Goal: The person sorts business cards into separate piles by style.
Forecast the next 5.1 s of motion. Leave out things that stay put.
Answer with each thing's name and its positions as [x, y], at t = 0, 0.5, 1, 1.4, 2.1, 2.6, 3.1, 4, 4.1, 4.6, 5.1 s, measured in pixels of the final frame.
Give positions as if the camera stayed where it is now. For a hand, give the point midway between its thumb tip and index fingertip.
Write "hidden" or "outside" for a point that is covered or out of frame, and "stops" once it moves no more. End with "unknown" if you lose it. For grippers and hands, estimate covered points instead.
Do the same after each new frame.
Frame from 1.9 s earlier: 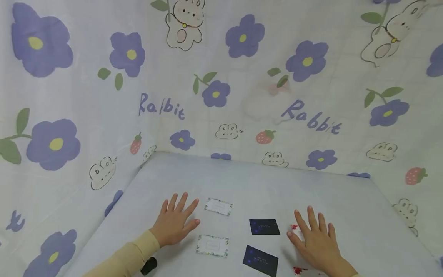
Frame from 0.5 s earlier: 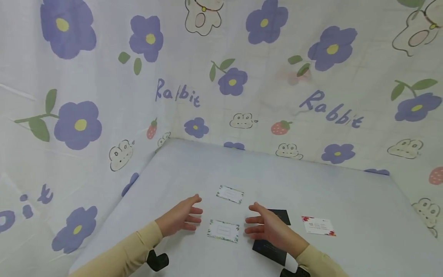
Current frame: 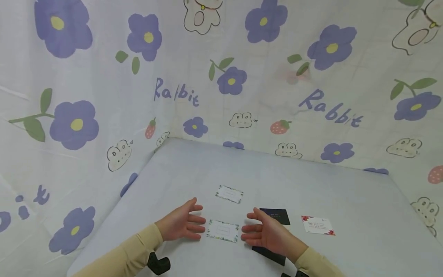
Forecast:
white card with green leafy border: [222, 231] [223, 230] [224, 228] [231, 214] [236, 214] stops
left hand: [206, 198] [208, 200] [209, 198] [215, 188] [221, 188] [221, 188] [221, 188] [191, 182] [191, 182] [195, 182] [202, 178]
right hand: [251, 206] [249, 208] [250, 206] [254, 195] [258, 194] [258, 195] [259, 195] [325, 205] [330, 207] [333, 207] [313, 195]

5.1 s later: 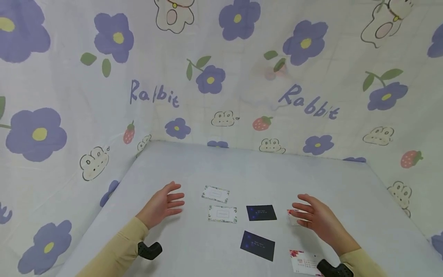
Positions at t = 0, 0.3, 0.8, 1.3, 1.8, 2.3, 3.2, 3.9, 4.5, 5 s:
white card with green leafy border: [216, 194] [216, 194] [216, 194] [218, 194] [219, 194] [221, 192] [224, 208] stops
left hand: [185, 180] [192, 176] [202, 171] [207, 174] [207, 175] [206, 173] [209, 186] [209, 190] [209, 190] [202, 186]
right hand: [297, 189] [280, 181] [252, 177] [241, 178] [241, 178] [244, 176] [247, 190] [245, 194] [246, 195] [260, 195]

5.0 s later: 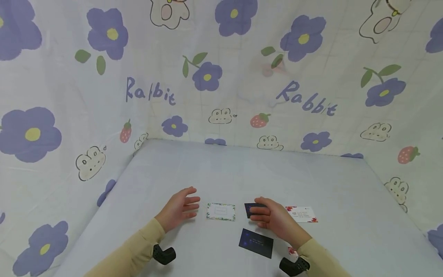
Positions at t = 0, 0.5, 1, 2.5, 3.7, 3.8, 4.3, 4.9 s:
dark navy business card: [255, 210] [255, 210] [255, 210] [266, 208] [262, 205] [262, 206] [260, 213] [259, 214]
left hand: [200, 185] [199, 183] [219, 184] [246, 191] [245, 186] [244, 187] [242, 190] [243, 192]
right hand: [258, 193] [300, 202] [310, 203] [278, 188] [279, 187] [279, 188] [278, 194] [276, 195]

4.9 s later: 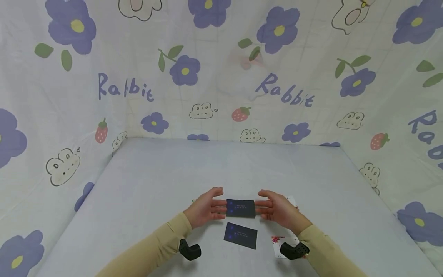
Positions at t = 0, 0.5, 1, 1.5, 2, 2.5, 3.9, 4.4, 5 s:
dark navy business card: [240, 235] [240, 235] [240, 235] [240, 235] [240, 235] [240, 235] [242, 235] [242, 234] [243, 215]
left hand: [226, 186] [227, 188] [226, 188] [208, 186] [183, 190] [186, 194] [227, 208] [226, 207] [226, 192]
right hand: [259, 188] [258, 189] [259, 189] [277, 189] [305, 203] [304, 212] [266, 214] [266, 214] [265, 196]

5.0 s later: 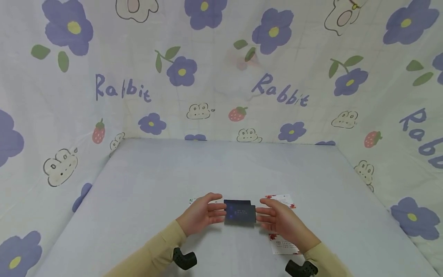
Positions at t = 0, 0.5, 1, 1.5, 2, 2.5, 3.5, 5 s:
dark navy business card: [240, 213] [238, 204] [238, 205] [238, 205] [237, 206] [234, 200] stops
left hand: [223, 191] [223, 184] [223, 187] [224, 188] [222, 188] [209, 190] [190, 195] [266, 185]
right hand: [262, 194] [257, 187] [256, 188] [256, 188] [256, 189] [265, 193] [291, 202] [295, 182]

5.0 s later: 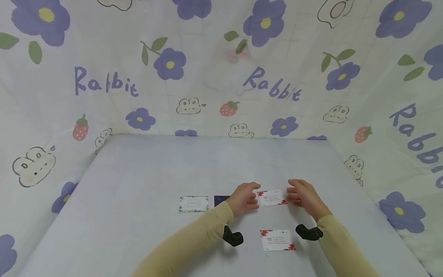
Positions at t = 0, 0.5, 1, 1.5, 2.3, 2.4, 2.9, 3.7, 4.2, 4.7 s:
white card with red flowers: [271, 198] [271, 196] [271, 198] [272, 198] [275, 197] [275, 197] [275, 199] [268, 201] [264, 203] [264, 204]
left hand: [258, 181] [259, 181] [261, 182] [261, 182] [260, 182] [260, 182] [260, 181] [251, 183] stops
right hand: [287, 178] [284, 177] [284, 177] [285, 177] [288, 177] [288, 178] [290, 180] [282, 179] [278, 182] [277, 184]

